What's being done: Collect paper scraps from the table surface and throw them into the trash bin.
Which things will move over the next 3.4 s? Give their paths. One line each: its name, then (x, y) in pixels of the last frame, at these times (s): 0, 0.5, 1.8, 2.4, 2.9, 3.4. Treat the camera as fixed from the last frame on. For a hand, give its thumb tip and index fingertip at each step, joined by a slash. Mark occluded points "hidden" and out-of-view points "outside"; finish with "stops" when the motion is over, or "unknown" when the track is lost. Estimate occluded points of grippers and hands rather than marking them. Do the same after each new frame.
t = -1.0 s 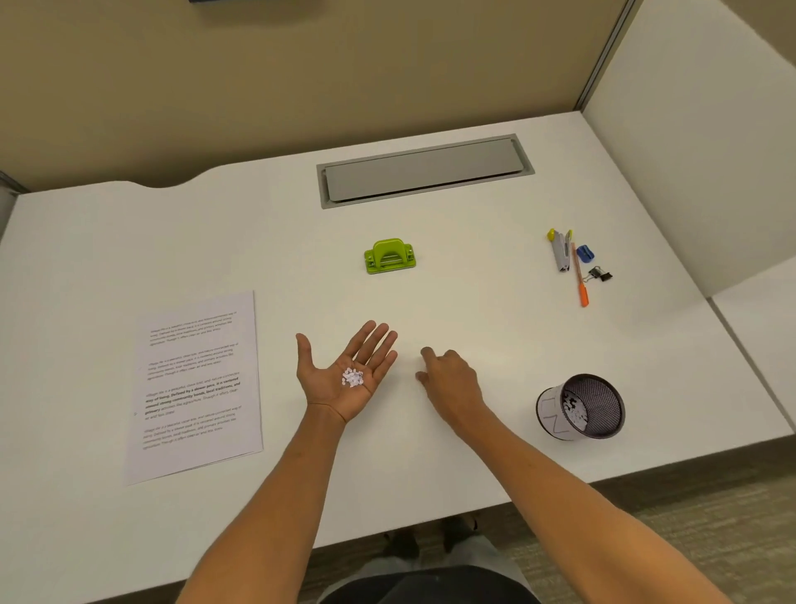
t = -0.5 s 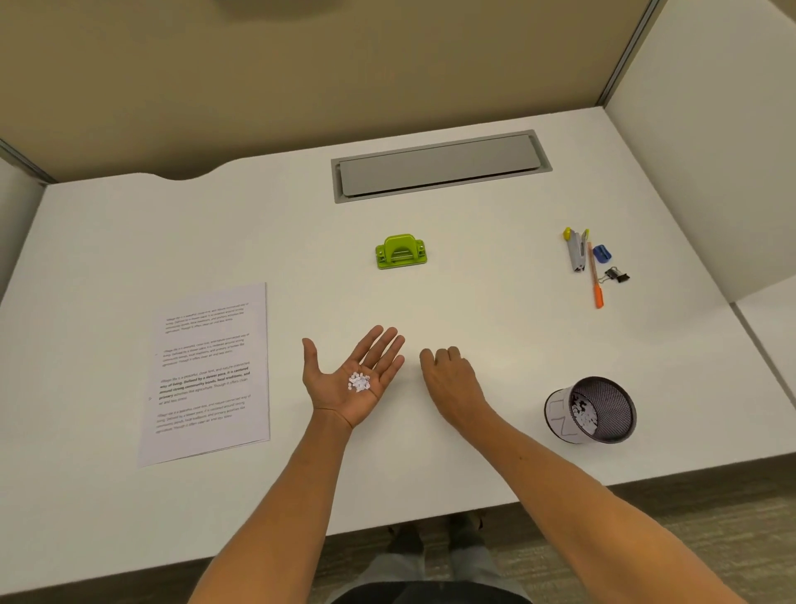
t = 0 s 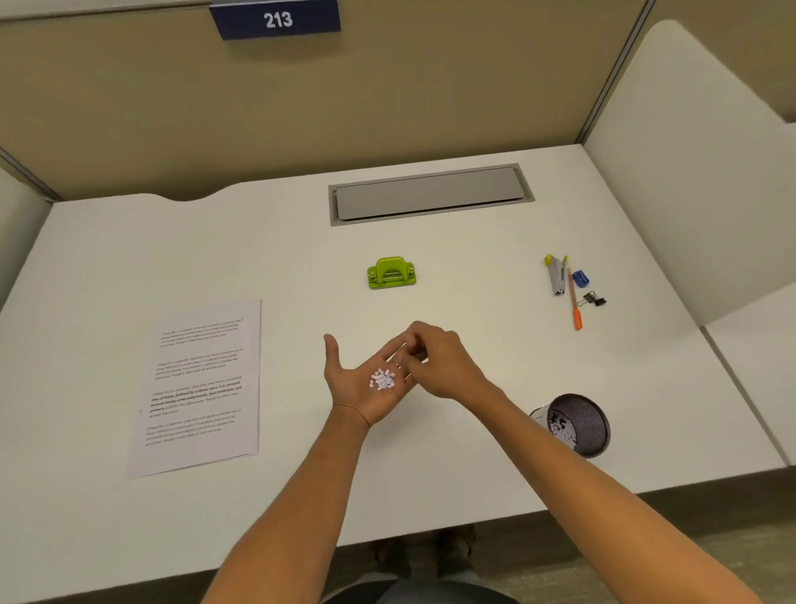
small pile of white paper scraps: (383, 379) (415, 359) (563, 406) hidden hidden hidden
left hand: (343, 327)/(418, 337) (378, 300)/(455, 314) (538, 336)/(599, 355) (616, 362)/(605, 352) (580, 341)/(566, 335) (612, 353)/(572, 339)
right hand: (409, 355)/(410, 355) (438, 327)/(442, 323) (699, 339)/(657, 352) (691, 348)/(644, 367) (634, 453)/(632, 388) (630, 468)/(626, 405)

